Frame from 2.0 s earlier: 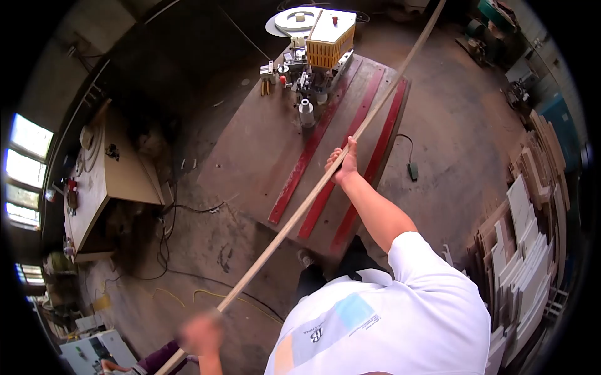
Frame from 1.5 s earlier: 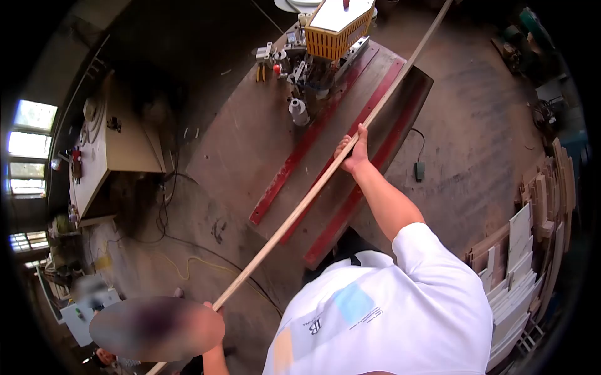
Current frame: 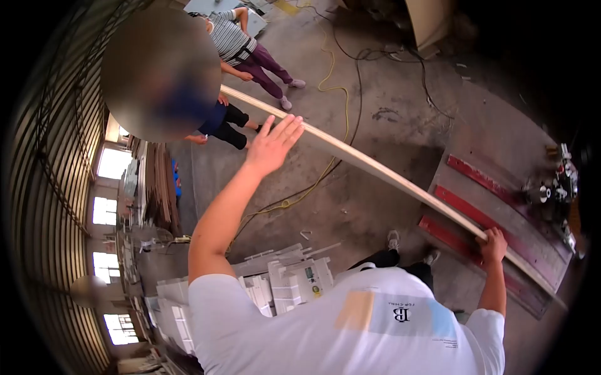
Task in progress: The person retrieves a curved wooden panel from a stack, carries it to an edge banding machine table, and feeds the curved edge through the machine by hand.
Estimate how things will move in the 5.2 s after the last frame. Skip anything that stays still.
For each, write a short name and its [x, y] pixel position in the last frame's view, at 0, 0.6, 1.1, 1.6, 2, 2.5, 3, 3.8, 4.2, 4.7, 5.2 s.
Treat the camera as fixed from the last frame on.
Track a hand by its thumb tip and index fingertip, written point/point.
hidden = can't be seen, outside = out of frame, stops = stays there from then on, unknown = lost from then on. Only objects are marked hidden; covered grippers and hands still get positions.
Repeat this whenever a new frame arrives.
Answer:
white curved wooden panel: [465, 223] [472, 228] [481, 233] [488, 239] [489, 240] [494, 245] [502, 255] [536, 280] stops
left hand: [286, 141]/[296, 120] [196, 102]/[191, 82] [400, 201]/[406, 178] [356, 166]/[354, 138] [467, 240]/[477, 227] [440, 212]/[443, 204] [438, 212]/[441, 205] [523, 274]/[526, 268] stops
right hand: [480, 240]/[486, 236] [479, 240]/[485, 236] [479, 238]/[485, 234] [479, 239]/[485, 237] [480, 239]/[486, 236] [463, 246]/[482, 224] [536, 297]/[552, 285] unknown

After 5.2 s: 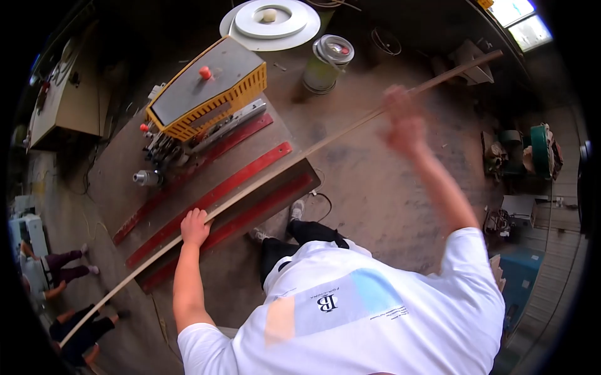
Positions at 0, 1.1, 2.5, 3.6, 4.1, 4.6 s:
white curved wooden panel: [244, 191] [171, 245] [284, 203] [293, 194] [297, 195] [301, 192]
left hand: [210, 222]/[204, 216] [132, 279]/[126, 277] [168, 245]/[150, 236] [162, 240]/[147, 235] unknown
right hand: [378, 130]/[382, 101] [228, 208]/[229, 198] [343, 179]/[340, 164] [340, 174]/[337, 162] stops

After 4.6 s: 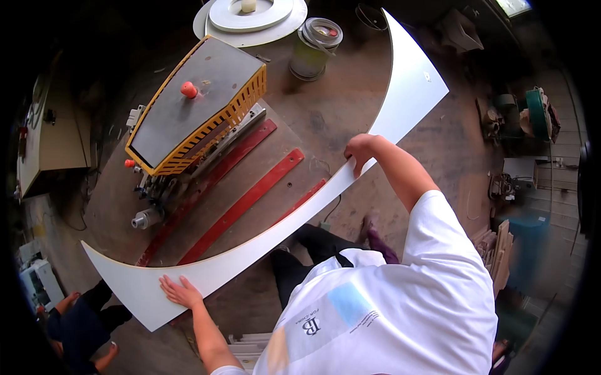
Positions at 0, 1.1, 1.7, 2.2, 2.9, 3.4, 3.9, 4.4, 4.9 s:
white curved wooden panel: [319, 201] [289, 230] [250, 266] [291, 257] [359, 230] [349, 244] [344, 243] [368, 238] [379, 218]
right hand: [359, 176]/[352, 161] [340, 194]/[342, 174] [230, 283]/[208, 271] [278, 269]/[257, 259] [327, 259]/[305, 244] [349, 245]/[342, 226] [290, 278]/[294, 274] [321, 268]/[323, 264] [333, 259]/[333, 255]

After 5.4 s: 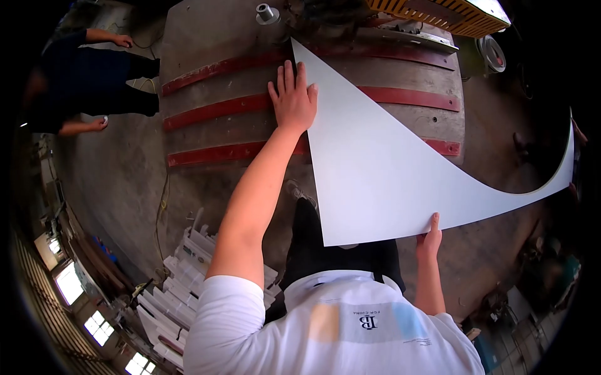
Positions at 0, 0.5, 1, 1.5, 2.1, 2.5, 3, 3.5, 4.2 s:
white curved wooden panel: [509, 202] [497, 202] [508, 202] [507, 203] [505, 194] [513, 177] [508, 166] [506, 163] [506, 138]
right hand: [438, 213]/[428, 213] [446, 228]/[461, 216] [452, 223]/[461, 187] [436, 230]/[455, 205] [452, 220]/[461, 184] [437, 215]/[433, 213] [429, 202]/[427, 202] [426, 203]/[422, 210] [419, 196]/[415, 204]

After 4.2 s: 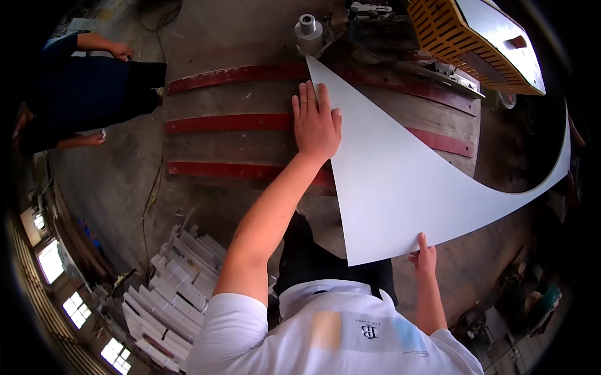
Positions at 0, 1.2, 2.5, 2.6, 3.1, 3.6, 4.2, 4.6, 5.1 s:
white curved wooden panel: [515, 202] [507, 195] [495, 179] [494, 177] [490, 183] [492, 189] [487, 178] [491, 168] [476, 170]
right hand: [422, 233]/[416, 238] [395, 228]/[384, 245] [360, 209]/[345, 229] [357, 207]/[342, 228] [346, 198]/[331, 217] [332, 203]/[336, 210] [406, 197]/[426, 156] [400, 189]/[420, 146] [388, 181]/[409, 138]

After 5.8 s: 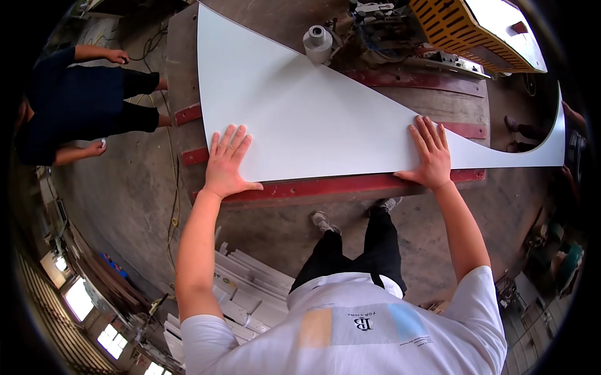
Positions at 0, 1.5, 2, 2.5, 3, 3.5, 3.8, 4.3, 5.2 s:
white curved wooden panel: [493, 158] [482, 163] [480, 157] [475, 149] [470, 140] [459, 133] [454, 132] [450, 128] [433, 113]
left hand: [260, 185]/[250, 135] [331, 153]/[311, 105] [316, 141]/[297, 95] [302, 132]/[283, 86] [287, 124]/[269, 80] [272, 115]/[256, 71] [264, 110]/[249, 68] [321, 94]/[321, 82] [287, 81]/[291, 68]
right hand: [398, 170]/[412, 125] [352, 152]/[370, 104] [420, 155]/[431, 119] [415, 146]/[423, 115] [404, 137]/[411, 109] [388, 130]/[396, 95] [377, 125]/[387, 91] [365, 118]/[375, 84] [421, 121]/[431, 111]

